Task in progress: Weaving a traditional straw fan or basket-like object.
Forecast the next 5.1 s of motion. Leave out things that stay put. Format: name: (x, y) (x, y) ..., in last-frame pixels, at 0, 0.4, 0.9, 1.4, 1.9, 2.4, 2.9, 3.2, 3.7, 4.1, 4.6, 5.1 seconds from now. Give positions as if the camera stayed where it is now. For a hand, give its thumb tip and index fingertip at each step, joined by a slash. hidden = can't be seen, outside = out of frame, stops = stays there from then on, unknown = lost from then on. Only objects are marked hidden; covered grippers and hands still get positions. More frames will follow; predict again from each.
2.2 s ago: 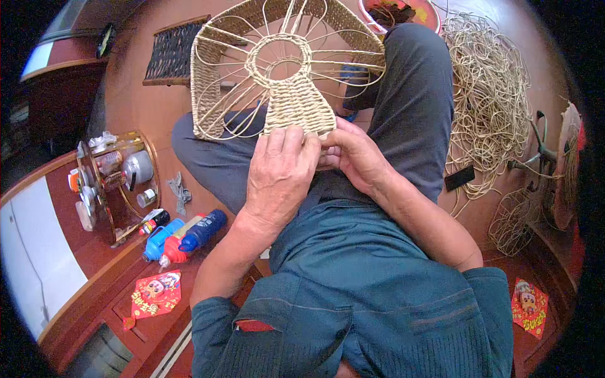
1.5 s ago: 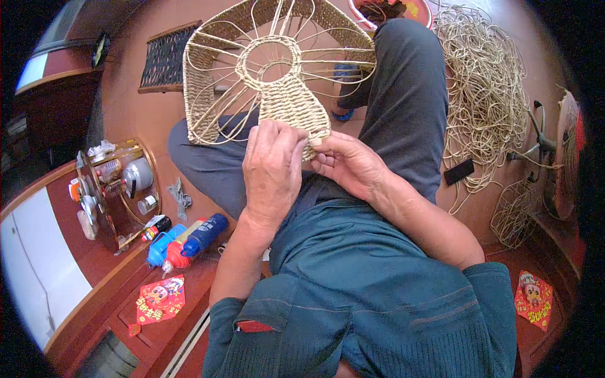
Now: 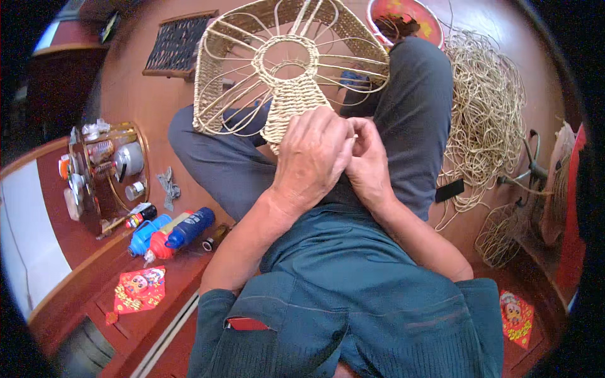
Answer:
straw weaving strand: (354, 137) (343, 130) (343, 129) (340, 129) (348, 132) (354, 133) (351, 131) (348, 134) (353, 111) (346, 136) (343, 137) (333, 134)
left hand: (350, 141)/(343, 134) (263, 126)/(264, 112) (270, 143)/(272, 119) (267, 148)/(257, 139) (269, 145)/(259, 138) (278, 140)/(289, 151) (301, 135)/(314, 124) (333, 140)/(345, 131) (328, 149)/(327, 135) (312, 144)/(320, 122) (308, 138)/(323, 121) (307, 135)/(319, 116)
right hand: (331, 142)/(339, 126) (339, 133)/(328, 135) (342, 130)/(328, 136) (361, 119)/(344, 131) (395, 101)/(377, 112) (386, 92)/(371, 105) (378, 91)/(362, 102) (366, 97)/(352, 108) (360, 105)/(343, 111) (345, 133)/(344, 119) (344, 135)/(347, 118) (343, 136)/(343, 129)

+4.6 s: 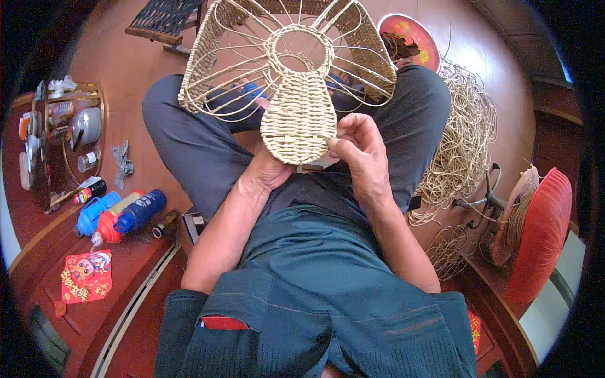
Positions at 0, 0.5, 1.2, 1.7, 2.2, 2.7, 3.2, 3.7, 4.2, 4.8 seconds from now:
straw weaving strand: (332, 142) (324, 137) (334, 129) (341, 136) (334, 140) (337, 140) (333, 138) (332, 141) (324, 134) (329, 130)
left hand: (295, 135)/(311, 121) (297, 132)/(309, 115) (291, 129)/(308, 117) (307, 142)/(319, 125) (322, 149)/(328, 133) (305, 145)/(307, 126) (298, 139)/(313, 123) (293, 130)/(310, 116) (287, 127)/(305, 114) (265, 133)/(285, 120)
right hand: (333, 140)/(339, 123) (334, 141)/(335, 134) (338, 132)/(346, 119) (348, 134)/(343, 128) (342, 137)/(331, 130) (343, 138)/(344, 131) (333, 136)/(344, 128) (333, 139)/(342, 129) (332, 140)/(334, 131) (337, 135)/(337, 130)

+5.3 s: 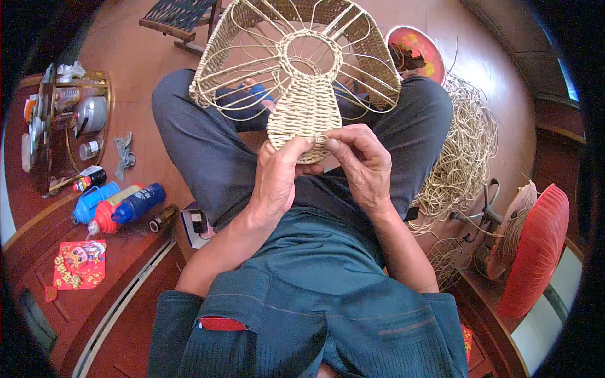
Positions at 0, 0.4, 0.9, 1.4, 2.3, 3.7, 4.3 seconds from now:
left hand: (308, 139)/(317, 125) (306, 142)/(318, 125) (306, 143)/(310, 121) (301, 145)/(301, 119) (295, 153)/(290, 117) (294, 151)/(288, 101) (295, 155)/(282, 102)
right hand: (329, 144)/(329, 135) (325, 147)/(326, 139) (329, 148)/(329, 140) (321, 148)/(319, 141) (321, 153)/(313, 145) (319, 149)/(320, 138) (316, 145)/(319, 137)

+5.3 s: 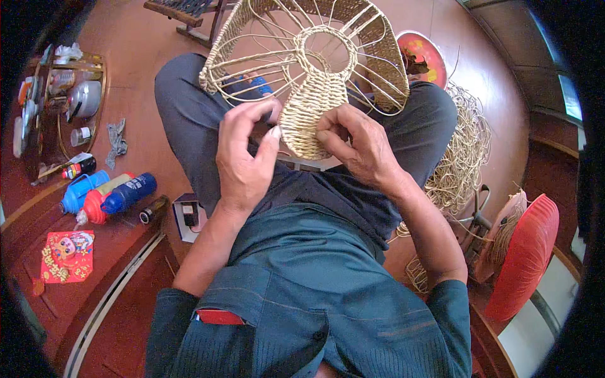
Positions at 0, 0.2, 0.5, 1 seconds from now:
left hand: (279, 135)/(268, 102) (293, 143)/(300, 110) (306, 143)/(320, 103) (308, 137)/(324, 109)
right hand: (322, 136)/(326, 130) (321, 137)/(325, 129) (322, 135)/(325, 127) (349, 127)/(345, 120)

